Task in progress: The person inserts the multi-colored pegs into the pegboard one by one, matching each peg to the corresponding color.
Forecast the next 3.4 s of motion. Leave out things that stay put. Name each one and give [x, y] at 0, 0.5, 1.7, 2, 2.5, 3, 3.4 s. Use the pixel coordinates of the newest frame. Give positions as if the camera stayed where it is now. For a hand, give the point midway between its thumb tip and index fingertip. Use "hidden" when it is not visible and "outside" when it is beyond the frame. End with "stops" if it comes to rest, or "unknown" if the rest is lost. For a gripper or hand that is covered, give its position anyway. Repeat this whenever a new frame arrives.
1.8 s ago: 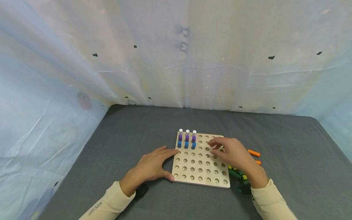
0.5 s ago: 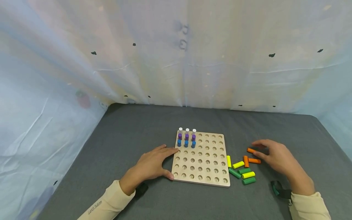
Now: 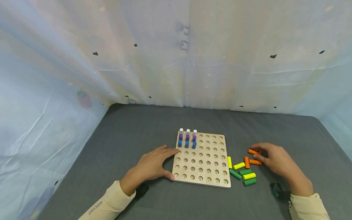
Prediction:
orange peg: [254, 152] [254, 153] [253, 148] [253, 148] [253, 148] [233, 142] [215, 141]
right hand: [250, 155] [250, 155] [249, 151] [249, 151] [249, 151] [230, 145] [212, 144]

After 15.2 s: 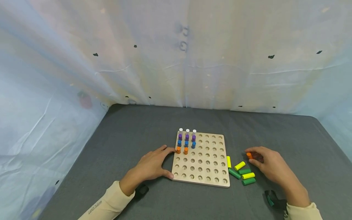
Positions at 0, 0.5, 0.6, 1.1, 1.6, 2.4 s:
orange peg: [249, 156] [250, 155] [250, 155] [248, 152] [234, 147] hidden
right hand: [246, 159] [246, 158] [246, 158] [243, 156] [230, 149] unknown

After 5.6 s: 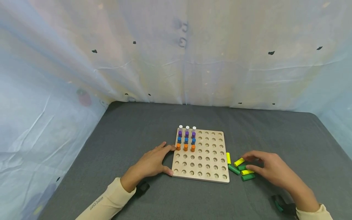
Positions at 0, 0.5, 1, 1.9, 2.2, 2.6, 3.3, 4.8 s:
yellow peg: [239, 162] [238, 161] [236, 158] [239, 151] [240, 153] [234, 149] [198, 148] [178, 153]
right hand: [242, 164] [235, 160] [233, 159] [236, 154] [237, 154] [231, 151] [196, 149] [174, 155]

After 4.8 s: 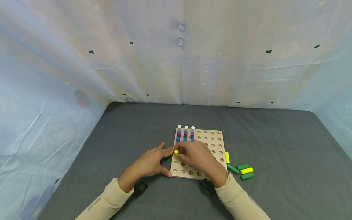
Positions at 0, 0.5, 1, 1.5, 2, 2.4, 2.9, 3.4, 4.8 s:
yellow peg: [247, 170] [247, 170] [247, 170] [247, 170] [245, 170] [245, 166] [248, 163] [250, 162] [251, 153]
green peg: [243, 167] [243, 167] [243, 167] [243, 167] [243, 167] [239, 162] [239, 160] stops
right hand: [173, 155] [178, 156] [214, 160] [239, 166] [243, 171] [243, 167] [246, 165] [247, 166] [247, 156]

